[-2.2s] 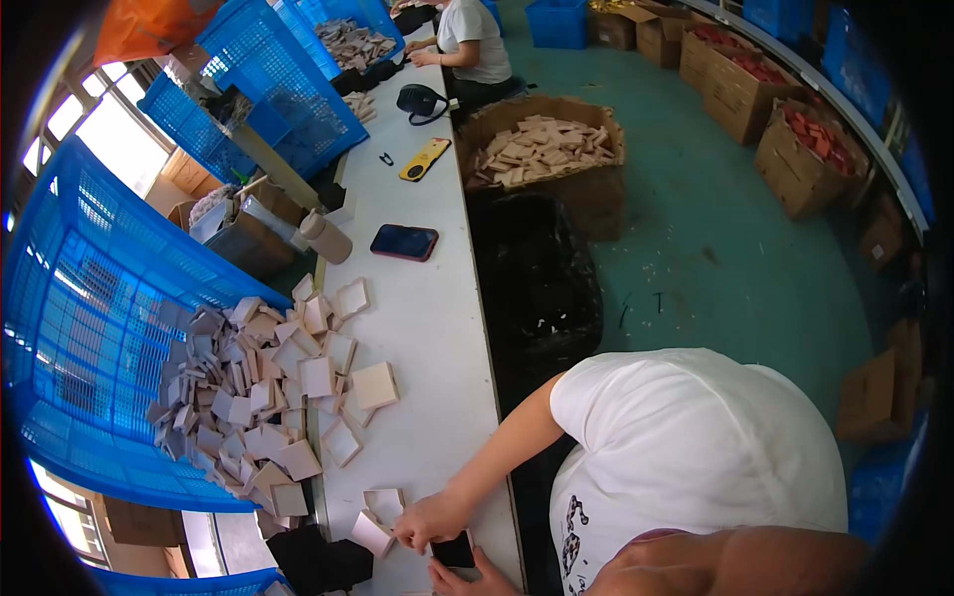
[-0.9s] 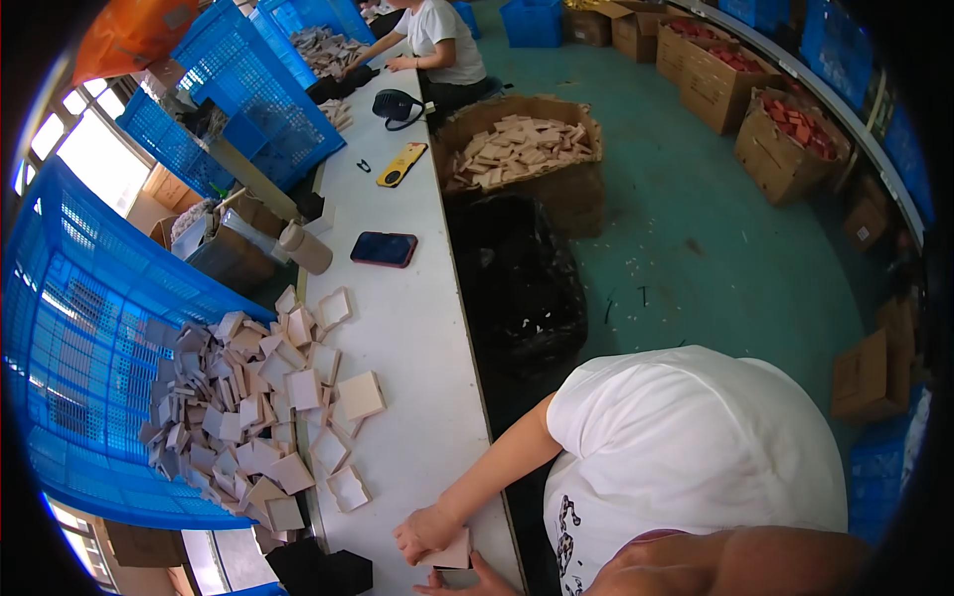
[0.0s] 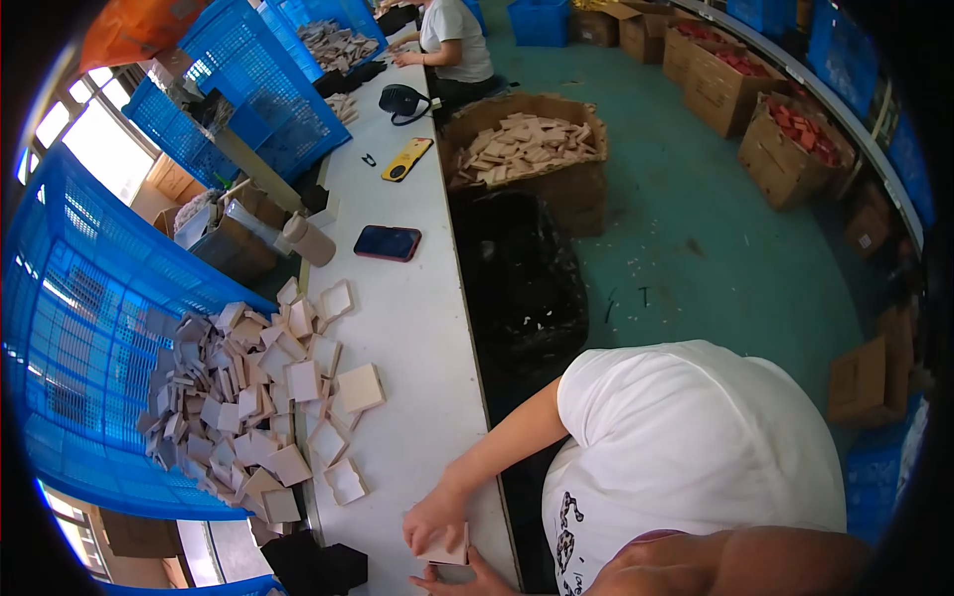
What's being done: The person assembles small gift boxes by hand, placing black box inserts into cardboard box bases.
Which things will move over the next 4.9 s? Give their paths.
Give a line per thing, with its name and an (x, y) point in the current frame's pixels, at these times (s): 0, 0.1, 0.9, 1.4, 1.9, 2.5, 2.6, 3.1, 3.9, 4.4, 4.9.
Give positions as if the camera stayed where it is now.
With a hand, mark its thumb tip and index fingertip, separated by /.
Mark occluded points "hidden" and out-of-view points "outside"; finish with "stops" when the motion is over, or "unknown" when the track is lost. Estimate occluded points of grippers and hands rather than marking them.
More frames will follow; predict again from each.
pink cardboard box lid: (344, 481) (344, 481) (344, 481) (344, 481) (344, 481) (344, 481) (344, 481) (344, 481) (453, 543) (452, 544) (448, 535)
pink cardboard box base: hidden hidden outside outside (435, 553) (441, 551) (440, 553) (442, 547) (449, 559) (441, 562) (441, 562)
black square box insert: hidden hidden hidden hidden (337, 569) (435, 549) (436, 550) (443, 542) hidden hidden hidden
left hand: (464, 542)/(415, 577) (465, 539)/(416, 575) (488, 544)/(420, 564) outside (460, 558)/(457, 563) (473, 537)/(408, 575) (472, 537)/(407, 577) (472, 537)/(428, 547) (473, 538)/(412, 578) (457, 593)/outside outside
right hand: (467, 553)/(421, 561) (475, 551)/(433, 565) (473, 563)/(435, 566) (386, 575)/(349, 578) (339, 569)/(324, 572) (453, 524)/(447, 543) (455, 526)/(449, 545) (400, 533)/(387, 532) (431, 561)/(429, 562) (443, 558)/(411, 566) (351, 579)/(334, 573)

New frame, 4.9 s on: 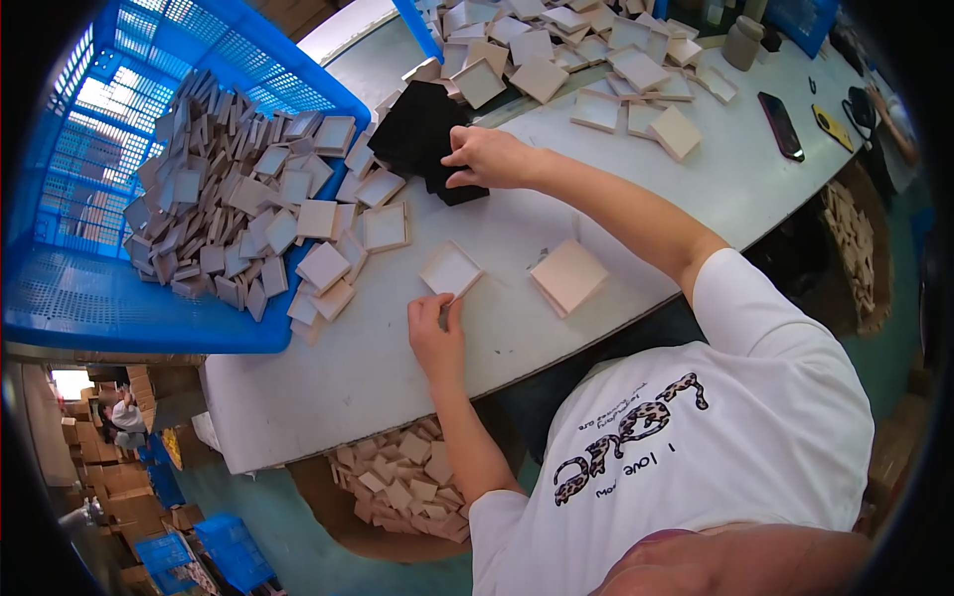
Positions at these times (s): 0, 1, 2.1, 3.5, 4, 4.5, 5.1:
pink cardboard box base: (450, 273) (563, 276) (576, 276) hidden hidden hidden hidden
black square box insert: (459, 171) (562, 266) (574, 275) hidden hidden hidden hidden
pink cardboard box lid: (675, 131) (675, 131) (598, 231) hidden hidden hidden hidden
pink cardboard box base: hidden (460, 270) (460, 270) (588, 267) (581, 264) (584, 263) (579, 275)
black square box insert: hidden (528, 190) (528, 190) (577, 223) (576, 259) (582, 260) (573, 275)
pink cardboard box lid: (595, 110) (595, 110) (595, 110) (595, 110) (595, 110) (595, 110) (579, 249)
left hand: (455, 304)/(448, 296) (592, 302)/(511, 246) (590, 295)/(536, 244) (596, 298)/(559, 261) (597, 296)/(522, 237) (595, 291)/(582, 255) (595, 294)/(512, 244)
right hand: (453, 188)/(446, 166) (604, 283)/(587, 281) (605, 263)/(588, 209) (607, 229)/(599, 223) (608, 282)/(600, 273) (594, 153)/(588, 139) (571, 213)/(563, 223)

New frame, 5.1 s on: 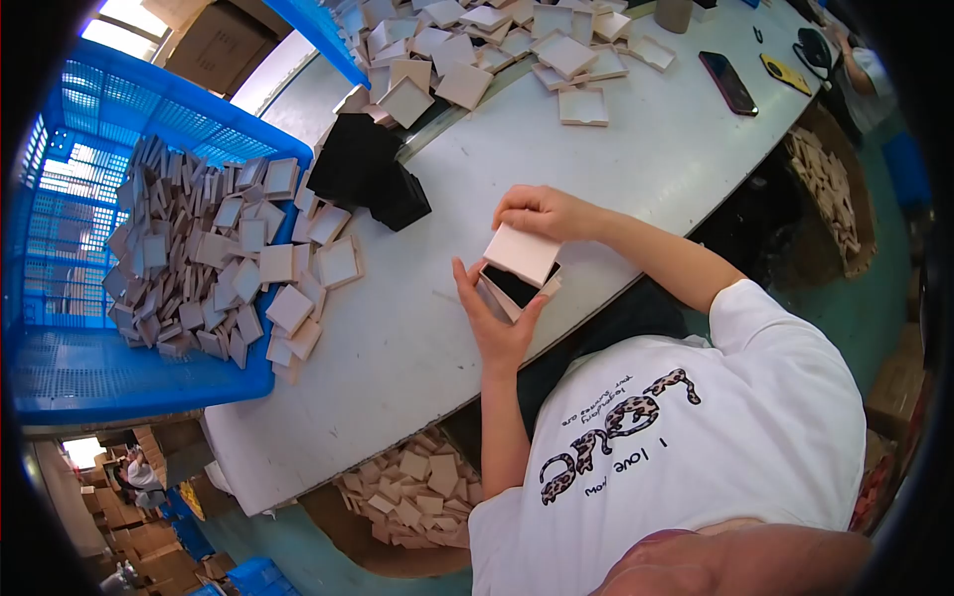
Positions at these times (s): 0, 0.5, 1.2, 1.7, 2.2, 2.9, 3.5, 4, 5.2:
pink cardboard box base: (519, 297) (511, 295) (384, 452) hidden hidden hidden hidden hidden hidden
pink cardboard box base: (519, 283) (509, 289) (384, 445) hidden hidden hidden hidden hidden hidden
pink cardboard box lid: (522, 253) (509, 283) (383, 440) hidden hidden hidden hidden hidden hidden
pink cardboard box lid: (650, 52) (650, 52) (650, 52) (634, 33) hidden hidden hidden hidden hidden
left hand: (544, 296)/(451, 262) (550, 301)/(481, 253) (408, 434)/(357, 447) (386, 462)/(352, 482) (440, 372)/(409, 364) (439, 372)/(409, 363) (295, 339)/(266, 344) (238, 313)/(224, 334) (279, 273)/(276, 268)
right hand: (504, 221)/(500, 231) (505, 262)/(492, 249) (554, 211)/(536, 189) (615, 30)/(637, 11) (600, 18)/(606, 13) (551, 85)/(560, 81) (593, 293)/(575, 272) (576, 280)/(563, 268) (577, 279)/(554, 255)

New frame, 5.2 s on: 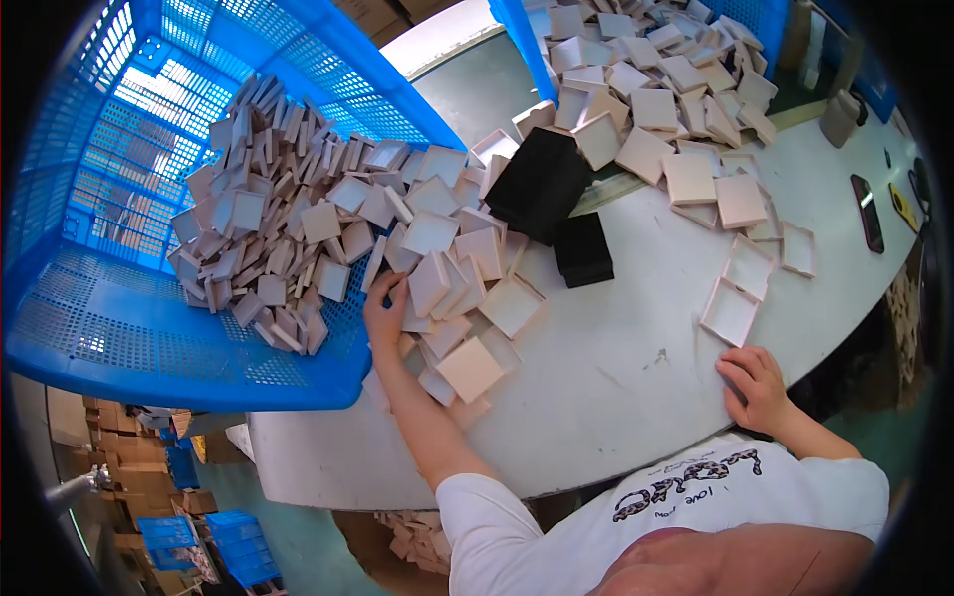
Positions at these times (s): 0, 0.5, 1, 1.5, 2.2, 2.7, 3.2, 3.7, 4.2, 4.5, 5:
pink cardboard box base: hidden (428, 312) (619, 400) (613, 409) (617, 403) (621, 401) (629, 401) (634, 403) (649, 405) (652, 404) (647, 417)
black square box insert: hidden hidden hidden hidden hidden (613, 263) (596, 259) (650, 413) (652, 407) (655, 406) (660, 429)
pink cardboard box lid: (729, 311) (729, 311) (729, 311) (729, 311) (729, 311) (729, 311) (729, 311) (729, 311) (729, 311) (704, 344) (634, 386)
left hand: (402, 283)/(398, 275) (438, 347)/(431, 348) (628, 429)/(618, 430) (628, 428)/(616, 433) (628, 423)/(604, 404) (632, 425)/(616, 408) (639, 425)/(618, 403) (641, 425)/(590, 399) (653, 431)/(633, 397) (658, 431)/(641, 398) (658, 432)/(601, 402)
right hand: (732, 390)/(724, 366) (738, 395)/(736, 370) (583, 87)/(565, 53) (542, 64)/(552, 56) (694, 156)/(688, 134) (641, 252)/(631, 237) (603, 263)/(595, 252) (677, 422)/(664, 425) (706, 412)/(698, 390) (734, 387)/(734, 380) (638, 387)/(632, 380)

